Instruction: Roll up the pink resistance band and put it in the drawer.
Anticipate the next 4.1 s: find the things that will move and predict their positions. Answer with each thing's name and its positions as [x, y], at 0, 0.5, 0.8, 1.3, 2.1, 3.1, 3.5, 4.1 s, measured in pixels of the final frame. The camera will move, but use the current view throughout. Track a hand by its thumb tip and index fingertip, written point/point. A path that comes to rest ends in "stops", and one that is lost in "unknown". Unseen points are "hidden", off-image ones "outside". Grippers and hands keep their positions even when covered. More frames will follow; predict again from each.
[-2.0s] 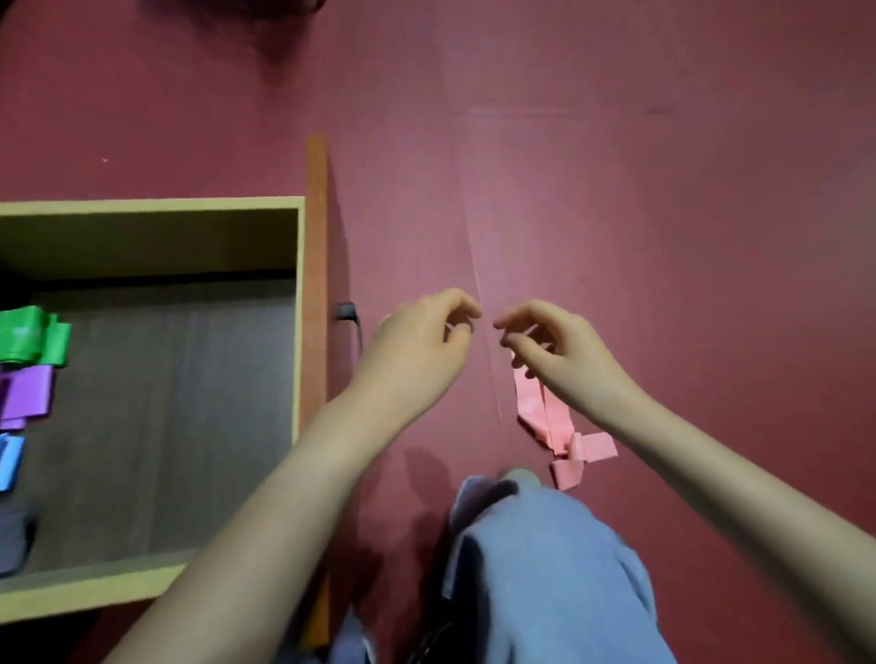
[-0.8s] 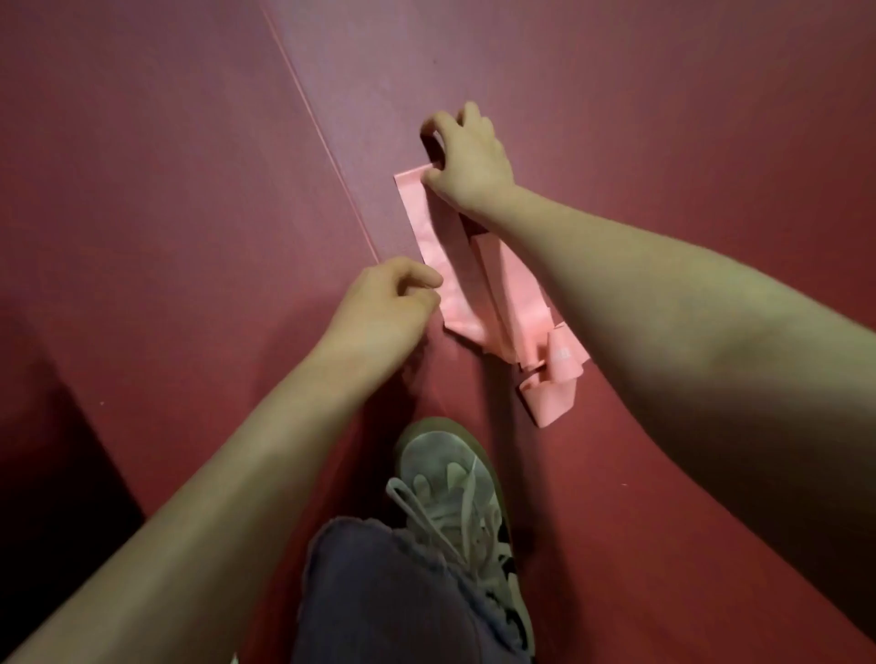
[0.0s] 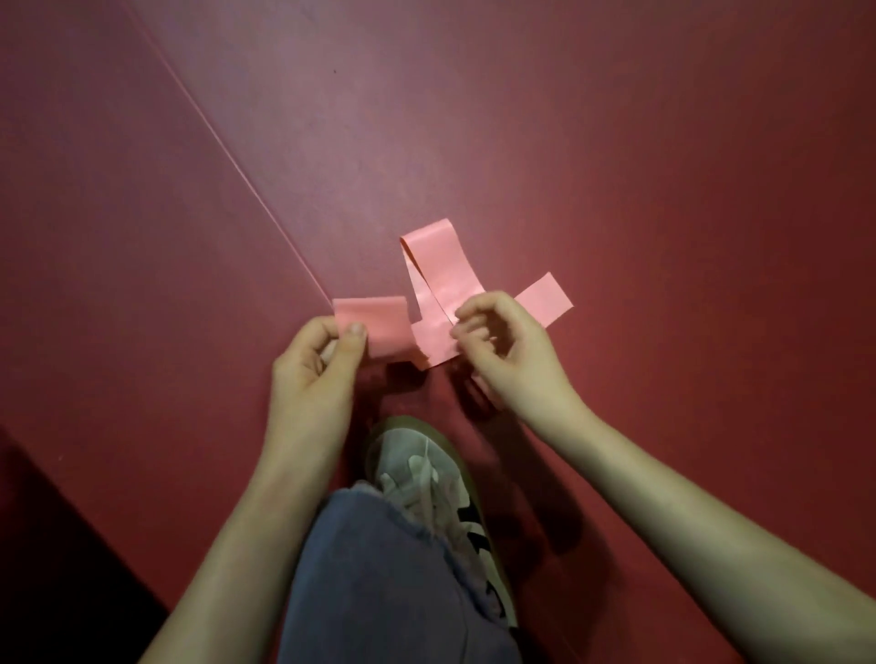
pink resistance band: [383, 329] [342, 335] [351, 315] [375, 339] [358, 287] [396, 335] [364, 304] [379, 323]
pink resistance band: [442, 274] [442, 274] [442, 274] [433, 287] [411, 389] [403, 284] [410, 318] [420, 327]
pink resistance band: [542, 303] [510, 360] [497, 357] [511, 339] [511, 339] [511, 339] [511, 339] [499, 352]
left hand: [361, 322]/[379, 336] [295, 283]/[313, 301] [307, 267]/[326, 293] [341, 306]/[356, 331] [327, 271]/[337, 293] [396, 323]/[403, 302] [349, 294]/[353, 290] [367, 317]/[375, 314]
right hand: [463, 337]/[458, 321] [489, 334]/[506, 336] [494, 319]/[493, 320] [449, 363]/[443, 362] [412, 384]/[395, 393] [379, 296]/[416, 229] [409, 346]/[417, 322] [530, 374]/[539, 367]

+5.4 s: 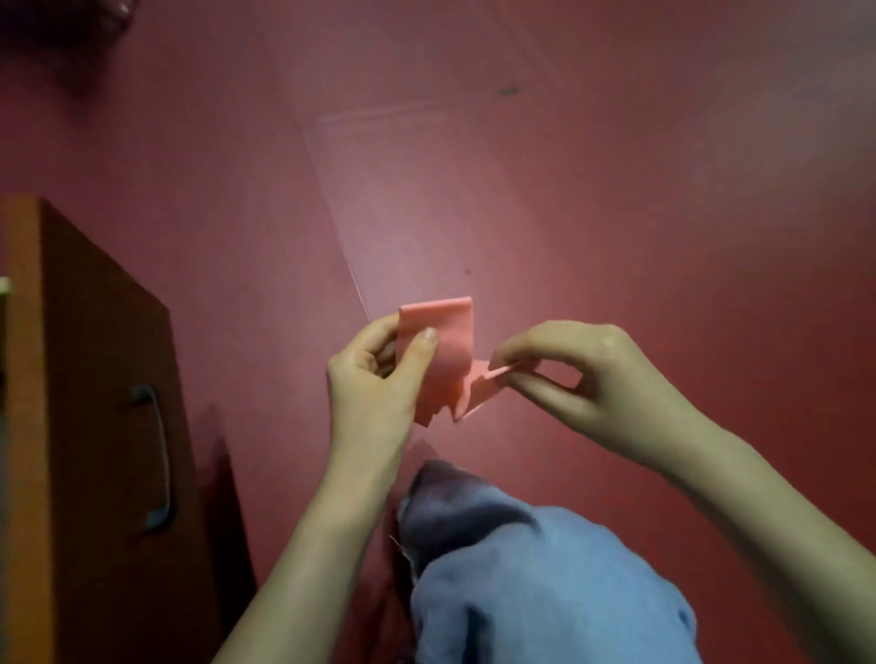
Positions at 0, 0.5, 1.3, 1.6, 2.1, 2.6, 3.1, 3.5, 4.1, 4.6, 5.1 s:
pink resistance band: [445, 353] outside hidden hidden hidden hidden hidden hidden hidden hidden hidden

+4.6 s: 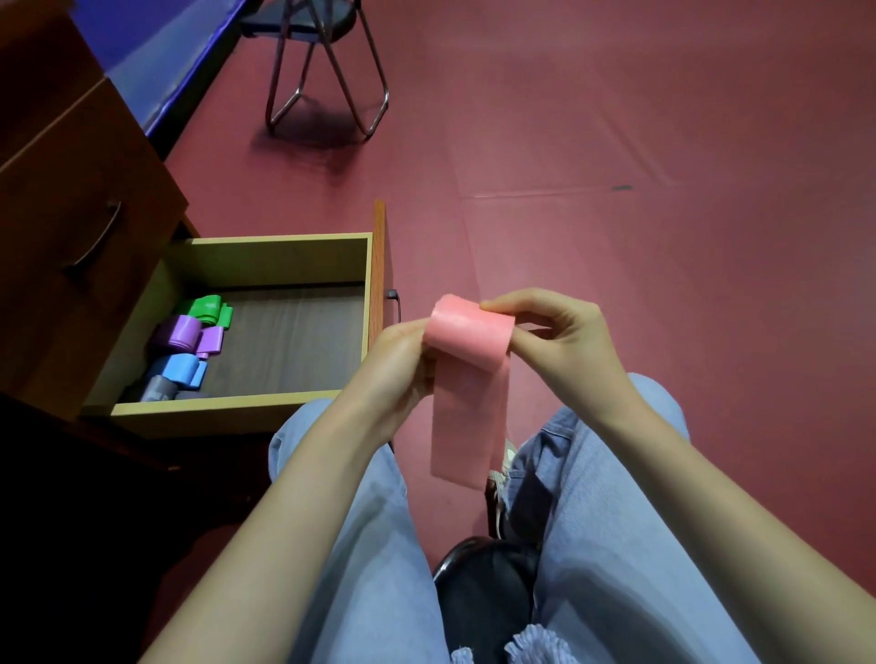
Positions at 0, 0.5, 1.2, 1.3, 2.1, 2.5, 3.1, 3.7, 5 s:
pink resistance band: [469, 363] [474, 371] [481, 347] [483, 347] [460, 373] [469, 362] [454, 362] [443, 348] [420, 341]
left hand: [456, 327]/[483, 331] [475, 338]/[486, 326] [477, 311]/[485, 309] [469, 311]/[489, 334] [433, 294]/[503, 347] [478, 339]/[485, 322] [458, 329]/[462, 309] [435, 294]/[442, 302] [422, 304]/[426, 309]
right hand: [492, 328]/[479, 311] [507, 339]/[481, 288] [493, 351]/[480, 332] [496, 341]/[486, 318] [485, 369]/[477, 350] [503, 363]/[492, 319] [459, 382]/[446, 369] [451, 384]/[446, 384] [442, 362]/[434, 383]

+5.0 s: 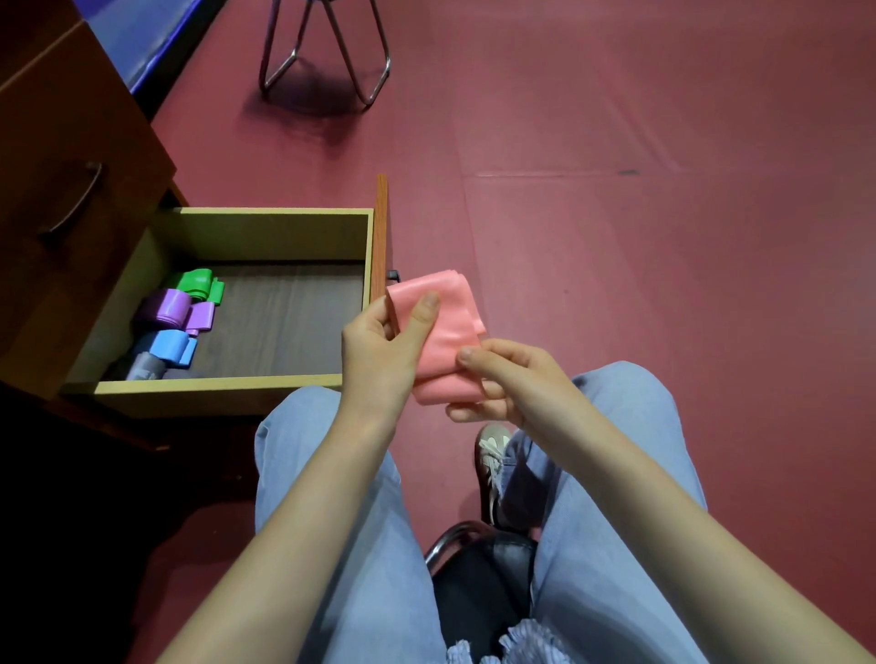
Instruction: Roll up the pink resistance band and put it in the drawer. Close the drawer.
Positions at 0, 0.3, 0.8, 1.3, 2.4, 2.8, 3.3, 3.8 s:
pink resistance band: [442, 335] [379, 309] [243, 302] [206, 364] [192, 350] [192, 350] [192, 350] hidden
wooden drawer: [248, 304] [248, 304] [248, 304] [248, 304] [248, 304] [251, 299] [245, 299] [189, 279]
left hand: [434, 290]/[438, 295] [388, 290]/[389, 294] [256, 313]/[257, 305] [201, 386]/[184, 379] [319, 319]/[319, 316] [385, 336]/[369, 310] [350, 336]/[330, 302] [201, 336]/[174, 261]
right hand: [453, 353]/[443, 374] [422, 334]/[417, 351] [287, 308]/[287, 311] [243, 374]/[237, 368] [323, 306]/[307, 298] [362, 298]/[382, 271] [327, 299]/[350, 274] [184, 302]/[222, 280]

